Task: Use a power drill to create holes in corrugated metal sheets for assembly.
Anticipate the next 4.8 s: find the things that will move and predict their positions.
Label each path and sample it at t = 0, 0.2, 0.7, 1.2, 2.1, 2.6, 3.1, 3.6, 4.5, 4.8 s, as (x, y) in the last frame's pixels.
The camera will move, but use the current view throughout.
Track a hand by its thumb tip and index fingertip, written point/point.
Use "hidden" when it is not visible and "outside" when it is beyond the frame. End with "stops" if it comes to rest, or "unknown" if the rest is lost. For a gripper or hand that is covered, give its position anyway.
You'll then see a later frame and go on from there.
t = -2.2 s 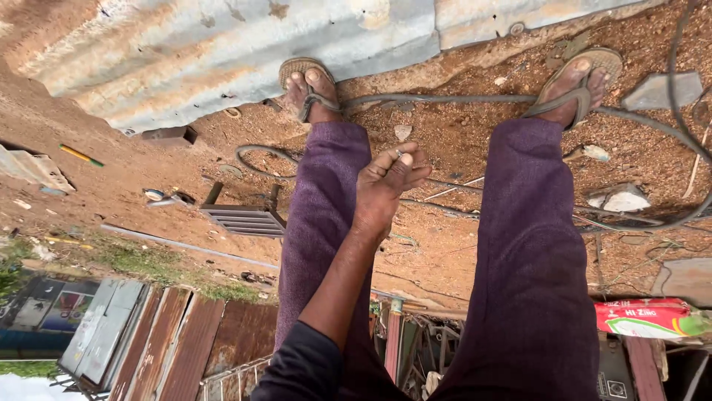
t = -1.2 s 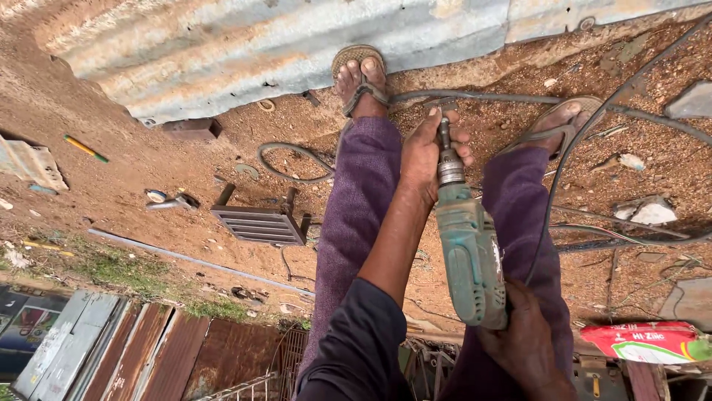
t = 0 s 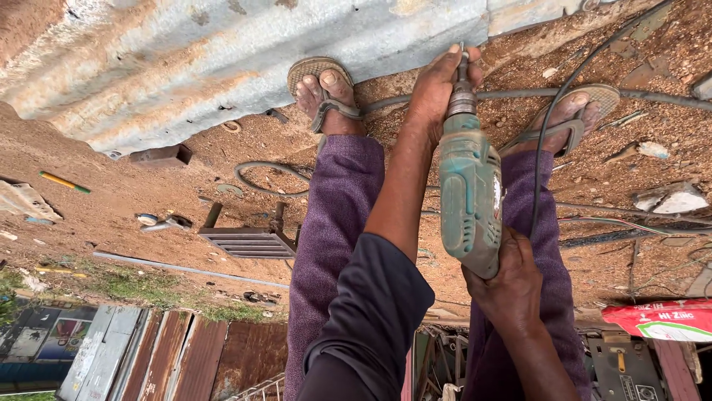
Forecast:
teal corded power drill: (469, 189) (472, 186) (454, 193) (471, 185) (456, 188) (457, 189) (469, 166) (474, 157) (465, 148) (466, 147)
small metal screw: (463, 48) (457, 50) (460, 54) (464, 48) (447, 53) (446, 56) (475, 58) stops
left hand: (454, 48)/(477, 53) (450, 46)/(472, 53) (454, 47)/(470, 56) (459, 42)/(474, 52) (441, 50)/(456, 60) (439, 57)/(454, 63) (516, 200)/(443, 163) (508, 187)/(442, 157) (502, 176)/(434, 150) (499, 176)/(435, 146)
right hand: (464, 259)/(496, 223) (463, 258)/(493, 228) (451, 260)/(485, 224) (461, 256)/(489, 228) (452, 257)/(480, 225) (453, 254)/(480, 224) (468, 252)/(492, 218) (473, 255)/(497, 215) (462, 242)/(489, 210) (459, 244)/(486, 214)

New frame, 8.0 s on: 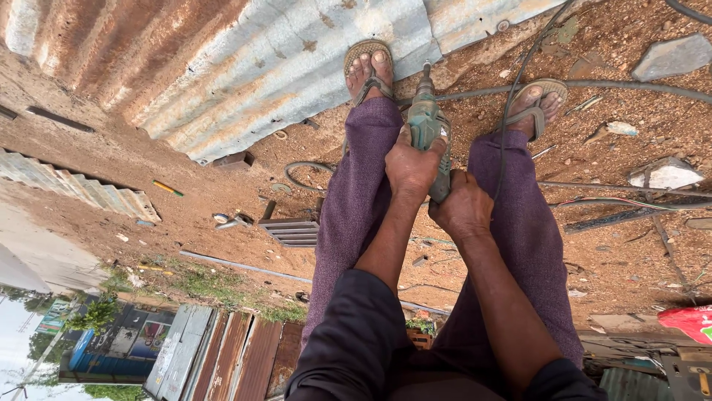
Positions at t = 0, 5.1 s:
teal corded power drill: (426, 125) (596, 159)
right hand: (433, 205)/(455, 179) (574, 224)/(591, 210)

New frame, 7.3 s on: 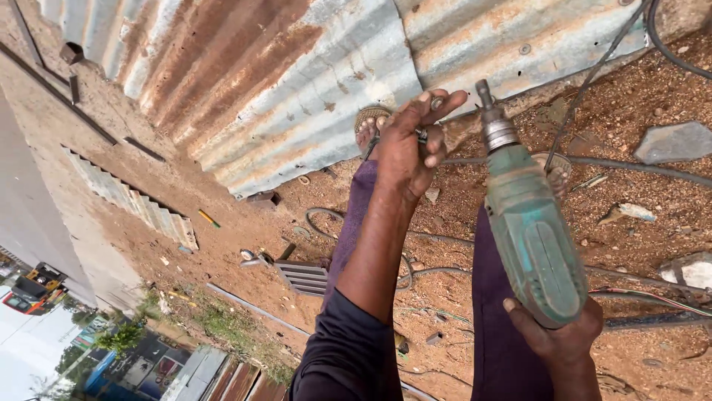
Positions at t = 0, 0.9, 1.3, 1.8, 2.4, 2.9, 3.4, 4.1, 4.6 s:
teal corded power drill: (533, 234) (395, 280) (394, 255) (391, 238) (396, 238) (392, 239) (394, 231) (430, 246) (434, 247)
small metal screw: (435, 104) (343, 209) (383, 177) (396, 163) (398, 160) (396, 161) (395, 160) (408, 160) (398, 183)
left hand: (423, 99)/(440, 97) (337, 212)/(344, 213) (375, 181)/(384, 176) (389, 170)/(400, 166) (386, 162)/(393, 163) (384, 156)/(397, 164) (380, 158)/(392, 166) (413, 163)/(405, 164) (399, 182)/(398, 172)
right hand: (512, 301)/(535, 278) (406, 326)/(406, 304) (398, 299)/(404, 273) (396, 283)/(402, 257) (396, 279)/(406, 255) (395, 280)/(401, 252) (397, 273)/(403, 248) (425, 293)/(434, 276) (436, 295)/(445, 272)

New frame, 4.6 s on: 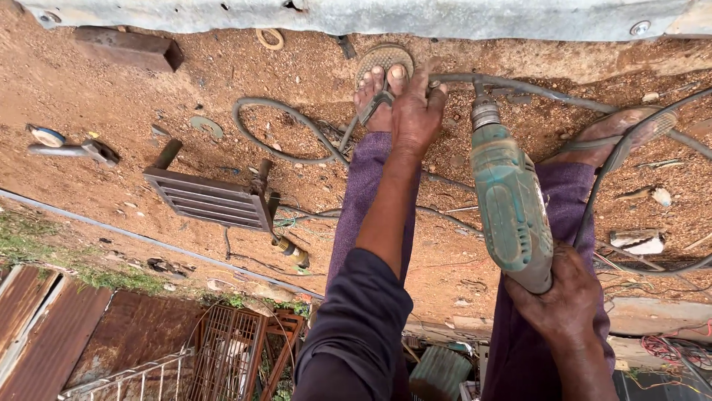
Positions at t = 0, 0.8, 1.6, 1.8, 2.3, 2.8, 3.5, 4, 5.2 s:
teal corded power drill: (510, 203) (463, 206) (436, 202) (448, 190) (434, 189) stops
small metal screw: (434, 84) (414, 64) (411, 55) (421, 43) (421, 42) (423, 39) stops
left hand: (441, 82)/(438, 63) (397, 63)/(416, 76) (392, 56)/(415, 61) (400, 41)/(429, 54) (402, 37)/(426, 54) (402, 36)/(433, 50) (406, 37)/(405, 37) (407, 43)/(415, 42) (400, 41)/(413, 35)
right hand: (507, 270)/(536, 244) (470, 270)/(493, 236) (441, 262)/(466, 229) (441, 260)/(466, 226) (433, 254)/(458, 216) (435, 248)/(462, 211) (438, 243)/(466, 208) (438, 248)/(465, 209) (438, 250)/(466, 209)

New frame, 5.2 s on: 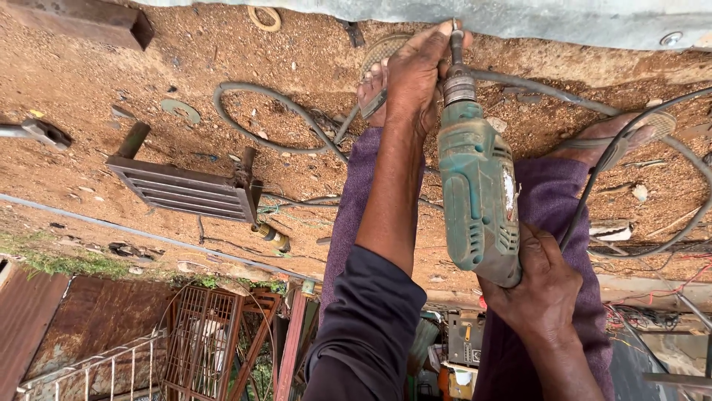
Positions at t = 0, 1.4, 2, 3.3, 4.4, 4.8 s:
teal corded power drill: (477, 192) (491, 172) (488, 177) (480, 175) (467, 123) (478, 120)
left hand: (443, 32)/(455, 26) (431, 35)/(436, 40) (436, 41)/(443, 38) (444, 41)/(446, 60) (477, 132)/(435, 147) (495, 132)/(444, 144)
right hand: (479, 261)/(515, 221) (494, 249)/(527, 221) (489, 249)/(521, 223) (485, 251)/(516, 211) (461, 219)/(483, 179) (453, 229)/(487, 185)

